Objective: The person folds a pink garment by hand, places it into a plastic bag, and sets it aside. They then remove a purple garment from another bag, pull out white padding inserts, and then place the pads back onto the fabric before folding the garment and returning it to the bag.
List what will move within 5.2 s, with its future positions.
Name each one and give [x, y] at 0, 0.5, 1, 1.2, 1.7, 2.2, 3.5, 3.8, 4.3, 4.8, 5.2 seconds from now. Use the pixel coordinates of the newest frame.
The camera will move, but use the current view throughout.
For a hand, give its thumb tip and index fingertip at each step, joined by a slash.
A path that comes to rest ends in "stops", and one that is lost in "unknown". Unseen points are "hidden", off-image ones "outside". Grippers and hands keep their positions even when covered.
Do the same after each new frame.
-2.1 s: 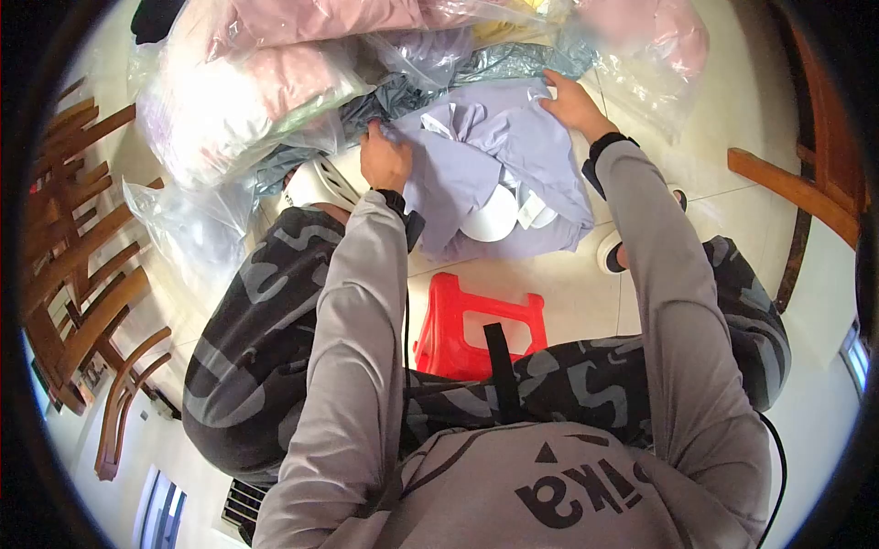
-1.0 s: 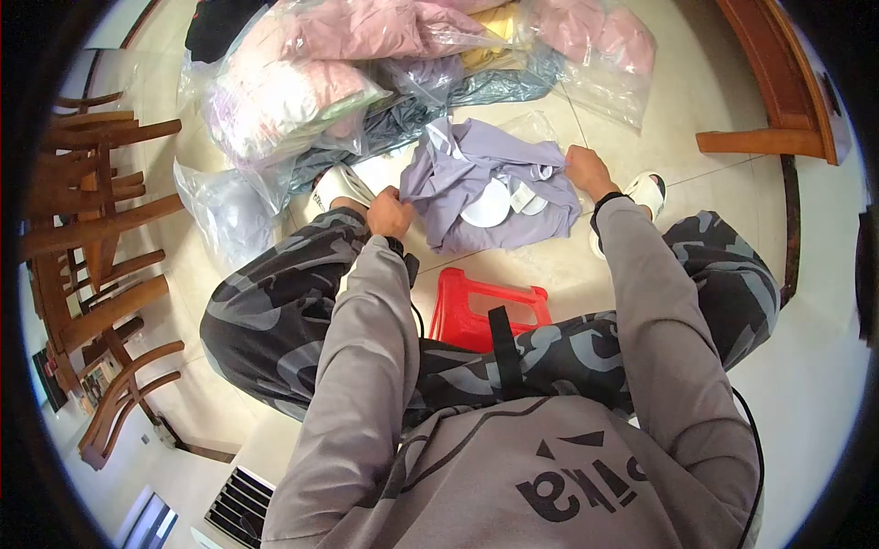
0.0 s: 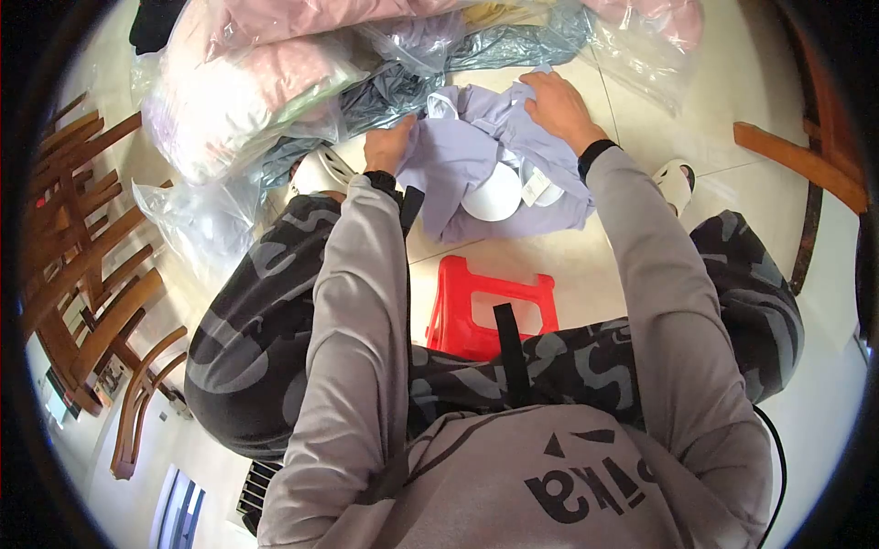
lavender garment: [497, 158] [503, 157] [495, 145] [498, 146] [502, 142] [510, 141] [499, 152] [511, 157] [506, 177] [510, 173] [512, 172]
left hand: [413, 116]/[399, 135] [428, 117]/[417, 118] [384, 104]/[373, 105] [401, 111]/[385, 103] [457, 95]/[417, 82] [468, 86]/[446, 84] [440, 107]/[439, 101] [441, 118]/[438, 113] [450, 182]/[443, 170] [424, 137]/[421, 127] [433, 139]/[429, 130]
right hand: [533, 99]/[527, 77] [541, 77]/[547, 67] [587, 94]/[587, 89] [571, 92]/[570, 88] [546, 80]/[550, 61] [546, 74]/[552, 78] [543, 82]/[538, 72] [561, 95]/[563, 86] [580, 160]/[577, 146] [569, 182]/[569, 165] [570, 178]/[571, 160]

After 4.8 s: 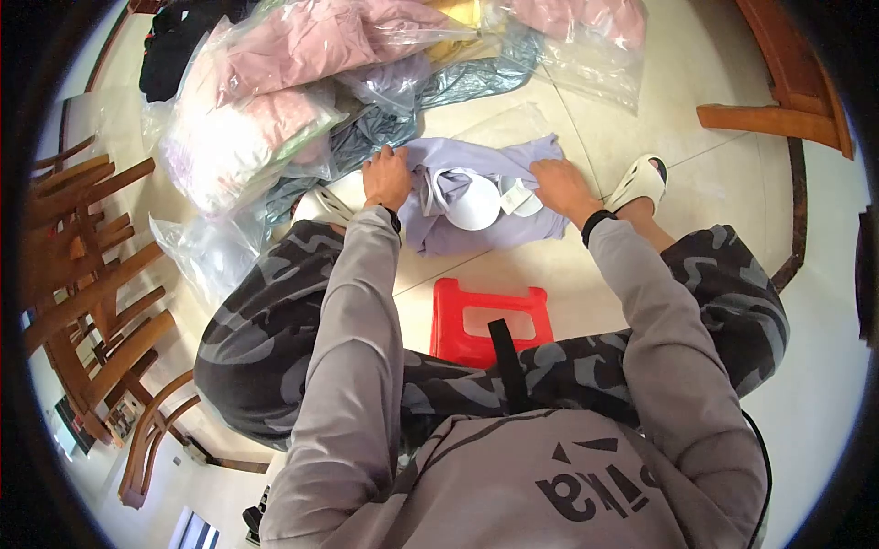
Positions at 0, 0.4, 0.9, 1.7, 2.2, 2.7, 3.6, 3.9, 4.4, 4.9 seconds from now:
lavender garment: [483, 189] [485, 189] [487, 195] [474, 204] [478, 202] [480, 200] [488, 197] [489, 197] [492, 193] [528, 174]
round white padding inserts: [474, 205] [474, 205] [474, 205] [474, 205] [474, 205] [478, 232] [478, 225] [480, 222] [484, 222] [526, 203]
left hand: [404, 167]/[401, 159] [413, 169]/[409, 162] [419, 198]/[407, 194] [438, 260]/[431, 261] [413, 206]/[395, 179] [405, 218]/[402, 219] [438, 220]/[411, 224] [442, 217]/[424, 228] [439, 213]/[431, 215] [480, 198]/[473, 192]
right hand: [539, 190]/[537, 174] [538, 186]/[537, 169] [544, 188]/[540, 176] [520, 176]/[523, 156] [518, 201]/[526, 158] [539, 202]/[579, 178] [546, 177]/[562, 185] [534, 184]/[547, 185] [555, 183]/[557, 176] [590, 175]/[603, 159]

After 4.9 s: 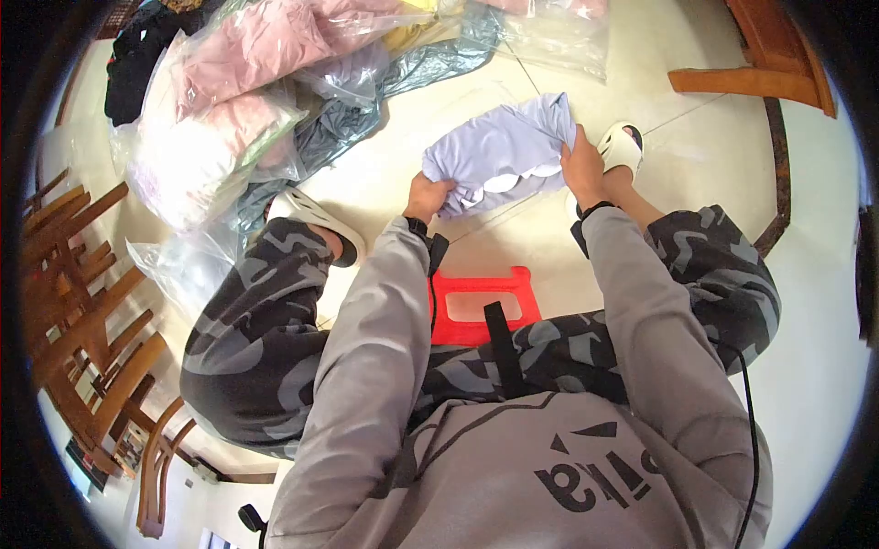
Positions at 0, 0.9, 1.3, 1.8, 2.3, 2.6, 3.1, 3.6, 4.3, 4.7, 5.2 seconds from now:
lavender garment: [499, 152] [478, 154] [497, 145] [500, 143] [498, 142] [492, 143] [485, 145] [488, 143] [488, 144] [483, 141] [490, 144]
round white padding inserts: [500, 183] [486, 168] [500, 164] [502, 164] [499, 167] [500, 157] [504, 160] [489, 185] [522, 151] [547, 142] [475, 168]
left hand: [452, 181]/[445, 176] [449, 185]/[430, 175] [454, 186]/[424, 178] [448, 189]/[413, 178] [431, 184]/[415, 183] [430, 187]/[406, 175] [458, 190]/[450, 154] [460, 201]/[457, 178] [442, 162]/[439, 146] [496, 185]/[501, 187] [415, 195]/[404, 192]
right hand: [563, 147]/[575, 130] [513, 159]/[530, 132] [558, 136]/[577, 124] [538, 159]/[543, 152] [500, 201]/[498, 197] [499, 184]/[499, 179] [512, 162]/[518, 153] [502, 179]/[501, 178] [527, 150]/[519, 142] [550, 146]/[544, 138] [484, 174]/[492, 171]

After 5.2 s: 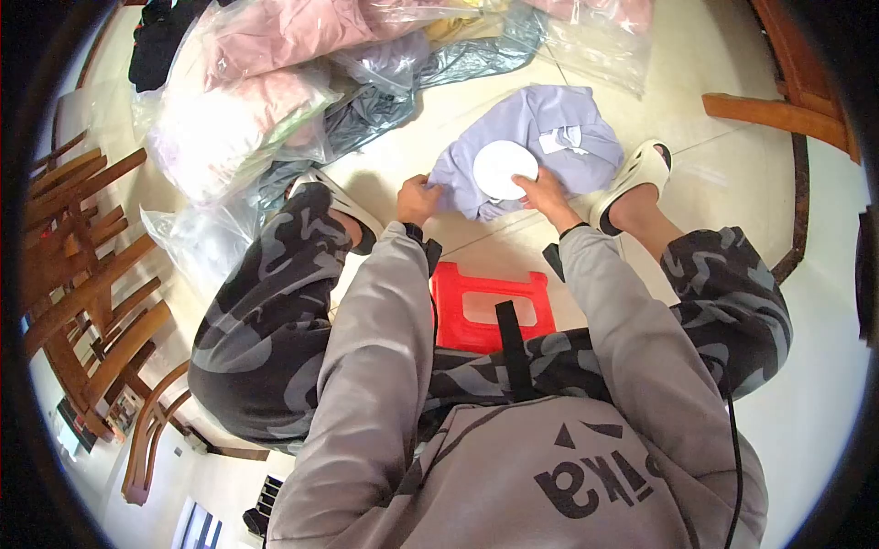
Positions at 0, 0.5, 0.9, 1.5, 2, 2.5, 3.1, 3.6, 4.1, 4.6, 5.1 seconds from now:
lavender garment: [522, 147] [540, 146] [544, 142] [544, 142] [540, 141] [535, 142] [496, 149] [496, 159] stops
round white padding inserts: [504, 169] [510, 166] [530, 156] [493, 178] [500, 178] [499, 178] [502, 189] hidden hidden hidden hidden
left hand: [441, 190]/[430, 186] [485, 177]/[476, 179] [505, 174]/[508, 175] [485, 178]/[467, 176] [490, 177]/[470, 178] [491, 178]/[469, 178] [488, 175]/[471, 174] [448, 155]/[468, 170] [471, 148]/[452, 127] [473, 167]/[459, 141] [455, 138]/[451, 144]
right hand: [513, 176]/[521, 174] [522, 177]/[527, 180] [554, 163]/[548, 161] [515, 180]/[522, 182] [605, 120]/[624, 127] [578, 129]/[585, 130] [520, 181]/[513, 153] [464, 206]/[473, 160] [493, 194]/[492, 145] [501, 156]/[532, 121] [498, 161]/[497, 149]

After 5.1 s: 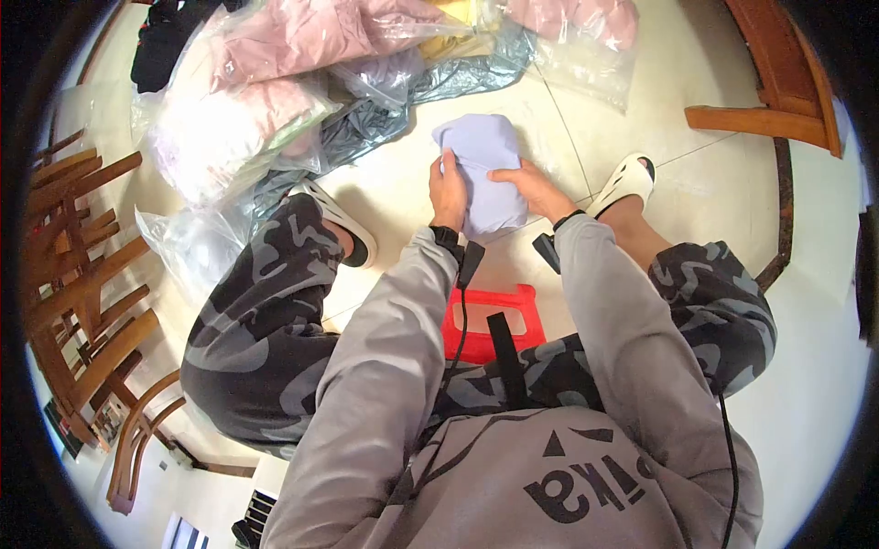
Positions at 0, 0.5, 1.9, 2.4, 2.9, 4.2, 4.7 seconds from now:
lavender garment: [482, 172] [573, 165] [699, 215] [694, 234] [556, 71] [666, 214] [665, 232]
left hand: [447, 152]/[442, 159] [552, 137]/[572, 139] [700, 171]/[670, 109] [738, 218]/[694, 168] [548, 89]/[520, 59] [684, 229]/[663, 137] [673, 223]/[658, 153]
right hand: [489, 173]/[487, 163] [596, 174]/[575, 153] [763, 281]/[730, 186] [748, 273]/[709, 195] [613, 296]/[659, 232] [722, 263]/[671, 168] [711, 286]/[676, 197]

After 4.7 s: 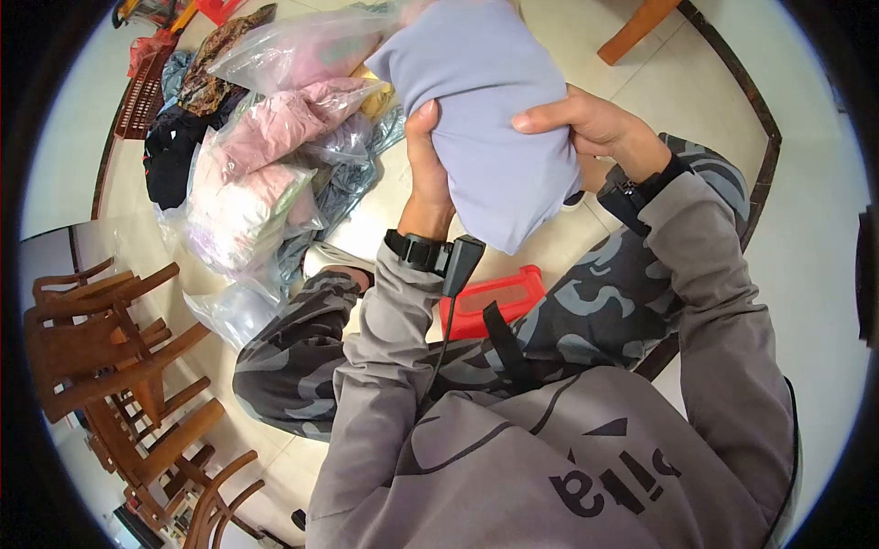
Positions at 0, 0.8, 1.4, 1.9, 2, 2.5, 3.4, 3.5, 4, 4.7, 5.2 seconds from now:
lavender garment: [486, 118] [524, 118] [526, 93] [522, 83] [525, 75] [495, 108] [511, 114] [520, 116] [583, 87] [558, 62] [487, 72]
small clear plastic bag: [393, 166] [393, 166] [393, 166] [393, 166] [393, 166] [393, 166] [393, 166] [393, 166] [471, 171] [455, 146] [313, 136]
left hand: [428, 100]/[463, 81] [457, 82]/[498, 79] [474, 84]/[507, 83] [423, 78]/[406, 63] [482, 86]/[436, 57] [483, 94]/[495, 91] [487, 99]/[507, 101] [500, 97]/[518, 102] [493, 224]/[482, 220] [453, 184]/[451, 184] [263, 176]/[279, 183]
right hand: [515, 118]/[486, 95] [545, 107]/[526, 109] [557, 92]/[538, 80] [541, 79]/[537, 57] [536, 80]/[537, 61] [507, 100]/[498, 82] [520, 120]/[506, 101] [530, 117]/[515, 103] [582, 77]/[581, 79] [561, 46]/[560, 43] [531, 93]/[490, 57]

